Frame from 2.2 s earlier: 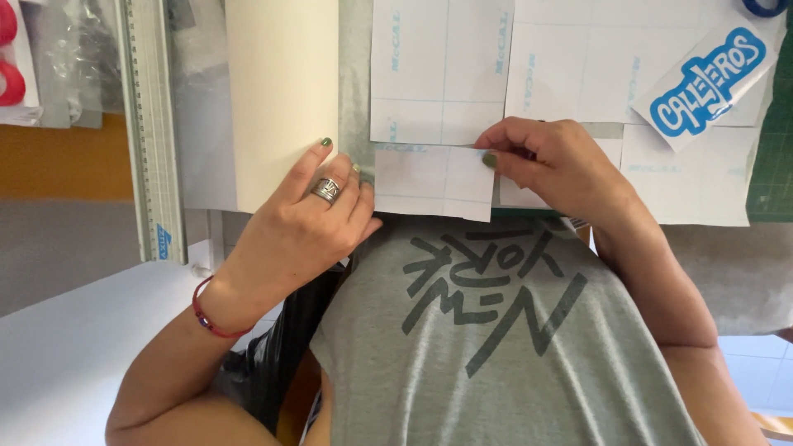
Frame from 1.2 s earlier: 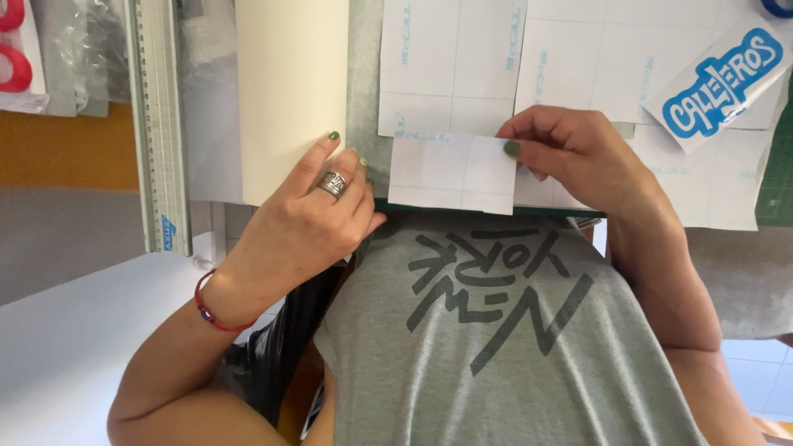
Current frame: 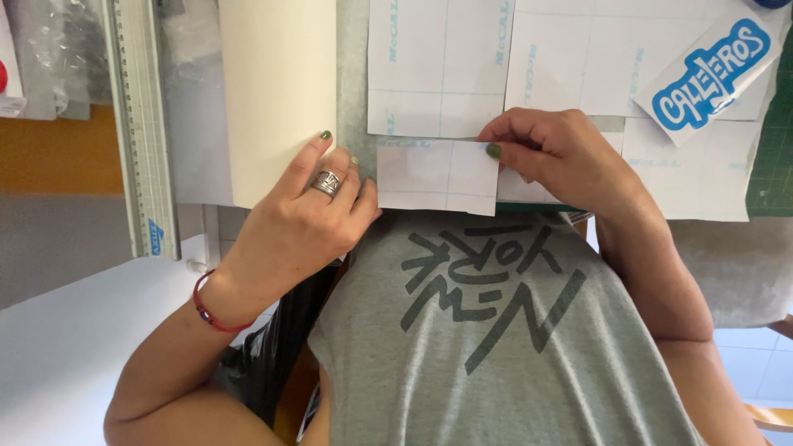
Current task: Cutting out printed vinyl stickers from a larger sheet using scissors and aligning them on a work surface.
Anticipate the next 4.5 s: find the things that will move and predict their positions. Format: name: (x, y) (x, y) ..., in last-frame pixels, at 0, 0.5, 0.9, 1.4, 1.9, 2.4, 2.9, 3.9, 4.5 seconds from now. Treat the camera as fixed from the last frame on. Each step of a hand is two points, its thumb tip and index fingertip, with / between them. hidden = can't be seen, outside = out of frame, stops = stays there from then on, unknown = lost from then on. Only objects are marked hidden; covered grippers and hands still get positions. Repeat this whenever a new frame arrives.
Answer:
left hand: (344, 176)/(344, 187) (343, 173)/(351, 185) (349, 170)/(349, 185) (345, 176)/(366, 177) (383, 190)/(359, 170) (384, 213)/(360, 165) (393, 209)/(373, 190) (357, 166)/(343, 120) (364, 169)/(350, 124)
right hand: (498, 149)/(484, 148) (497, 147)/(482, 147) (494, 147)/(483, 145) (490, 150)/(483, 142) (479, 158)/(482, 142) (485, 166)/(493, 148) (451, 172)/(448, 147) (454, 186)/(467, 150) (424, 195)/(422, 148)

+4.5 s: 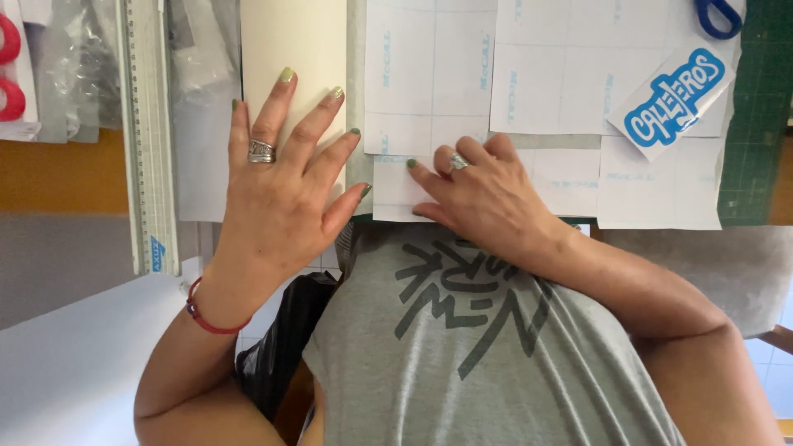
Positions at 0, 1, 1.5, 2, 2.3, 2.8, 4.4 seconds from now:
small white vinyl piece: (414, 191) (414, 191) (414, 191) (414, 191) (414, 191) (414, 191) (507, 164)
cream transfer tape roll: (295, 81) (295, 81) (295, 81) (295, 81) (295, 81) (322, 12) (420, 24)
blue Callejeros sticker: (675, 100) (685, 107) outside hidden hidden hidden hidden
blue-handled scissors: (715, 14) (715, 14) (715, 14) (715, 14) outside outside outside
large sheet of white vinyl pieces: (540, 82) (540, 82) (540, 82) (540, 82) (540, 82) (540, 82) (629, 17)
left hand: (364, 183)/(351, 141) (368, 182)/(360, 140) (365, 185)/(357, 146) (367, 185)/(358, 145) (367, 184)/(359, 143) (356, 184)/(352, 134) (411, 129)/(407, 69)
right hand: (420, 208)/(418, 164) (637, 148)/(695, 66) outside unknown

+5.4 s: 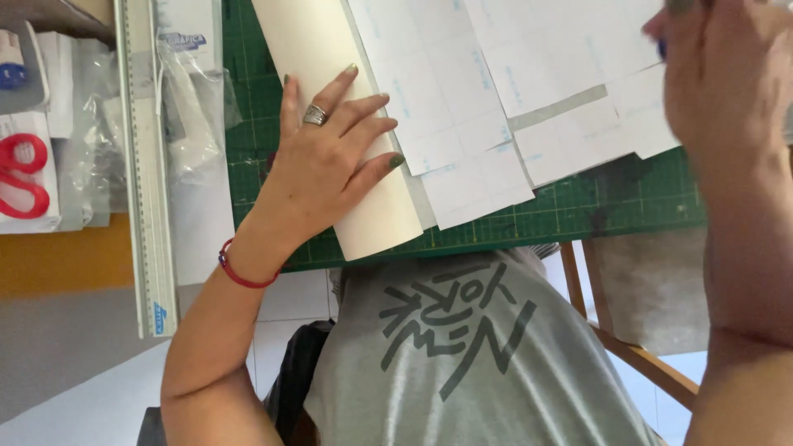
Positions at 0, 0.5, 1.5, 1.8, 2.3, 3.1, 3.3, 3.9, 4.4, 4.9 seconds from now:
small white vinyl piece: (477, 187) (469, 167) stops
cream transfer tape roll: (332, 107) (345, 112) (336, 122) (339, 121) (342, 118) (341, 116) (341, 116) (334, 111) stops
blue-handled scissors: (663, 45) (500, 277) (550, 259) (502, 276) (474, 265) (459, 252) (454, 246) (438, 227) (434, 213) (455, 217)
large sheet of white vinyl pieces: (539, 59) (524, 70) stops
left hand: (395, 156)/(391, 124) (406, 223)/(401, 193) (370, 218)/(390, 197) (366, 212)/(391, 196) (364, 217)/(390, 194) (373, 209)/(394, 192) stops
right hand: outside/(668, 2) (525, 281)/(506, 288) (563, 297)/(547, 278) (538, 307)/(515, 329) (495, 293)/(480, 307) (465, 289)/(462, 292) (456, 281)/(455, 282) (438, 261)/(441, 269) (433, 250)/(447, 263) (462, 250)/(450, 265)

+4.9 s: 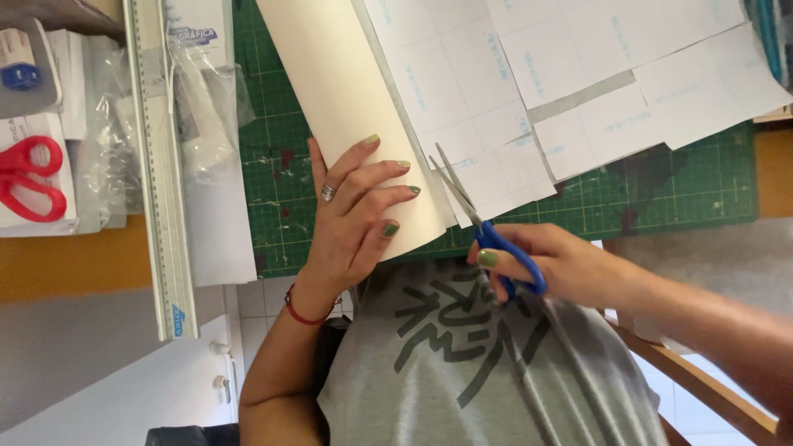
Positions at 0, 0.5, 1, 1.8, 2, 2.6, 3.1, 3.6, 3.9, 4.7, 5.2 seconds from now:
blue-handled scissors: (478, 224) (474, 207) (447, 200) (439, 182) (434, 171) (431, 155) (443, 156) (420, 138) (418, 135) (400, 105) (379, 66)
left hand: (390, 217)/(413, 197) (383, 231)/(405, 196) (384, 232)/(407, 197) (386, 235)/(407, 199) (387, 236)/(408, 200) (390, 233)/(407, 199) (386, 235)/(404, 199) stops
right hand: (483, 254)/(469, 269) (473, 233)/(487, 258) (442, 226)/(454, 245) (431, 210)/(443, 224) (425, 194)/(435, 212) (419, 178)/(430, 199) (439, 170)/(448, 201) (408, 155)/(417, 179) (406, 158)/(421, 149) (385, 124)/(400, 106) (360, 81)/(381, 66)

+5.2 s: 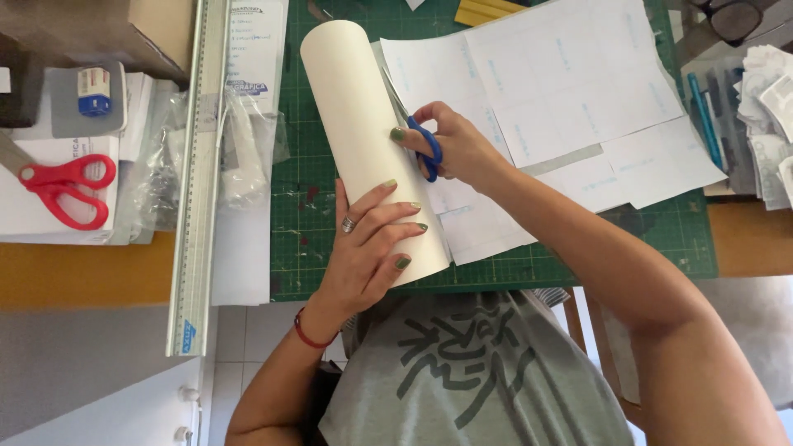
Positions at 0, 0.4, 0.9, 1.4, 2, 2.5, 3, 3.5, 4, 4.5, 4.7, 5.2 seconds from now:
cream transfer tape roll: (370, 151) (369, 152) (370, 155) (344, 151) (288, 139) (310, 141) stops
blue-handled scissors: (409, 121) (398, 99) (401, 68) (554, 107) (503, 192) (508, 198) (509, 198) (510, 196) (500, 196) (499, 195) (499, 195) (503, 200)
large sheet of white vinyl pieces: (545, 129) (545, 129) (545, 129) (545, 129) (550, 152) (543, 154) stops
left hand: (408, 258)/(424, 231) (408, 258)/(423, 231) (405, 256)/(420, 233) (338, 289)/(365, 216) (335, 332)/(326, 244) (404, 214)/(415, 176) (416, 153)/(402, 114) (410, 93)/(399, 55) (407, 175)/(417, 115) (415, 221)/(425, 130) (441, 243)/(461, 161) (497, 189)/(498, 139)
right hand: (394, 131)/(408, 122) (385, 109)/(399, 102) (386, 80)/(402, 75) (530, 151)/(561, 95) (500, 227)/(520, 172) (517, 230)/(524, 179) (520, 230)/(525, 180) (516, 228)/(530, 177) (505, 229)/(517, 176) (505, 226)/(518, 175) (505, 227)/(518, 175) (498, 241)/(510, 184)

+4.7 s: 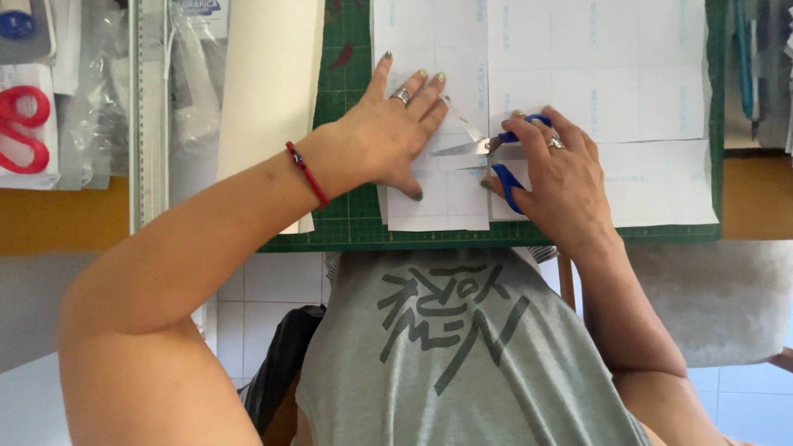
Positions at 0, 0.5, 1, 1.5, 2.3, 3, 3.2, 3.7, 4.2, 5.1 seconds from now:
blue-handled scissors: (487, 145) (491, 150) (544, 115) (763, 82) (739, 91) (731, 94) (730, 91) (738, 91) outside (561, 197)
left hand: (421, 197)/(449, 103) (488, 137)/(494, 76) (525, 55)/outside (633, 72)/(661, 30) (586, 51)/outside (488, 82)/(471, 26) (477, 134)/(481, 86) (505, 192)/(503, 126) (522, 209)/(528, 146) (556, 230)/(556, 158)
right hand: (491, 181)/(510, 121) (482, 197)/(499, 132) (525, 167)/(540, 106) (758, 99)/(687, 83) (732, 109)/(664, 97) (724, 112)/(665, 100) (718, 113)/(665, 99) (733, 113)/(671, 96) (733, 129)/(749, 86) (555, 214)/(565, 177)

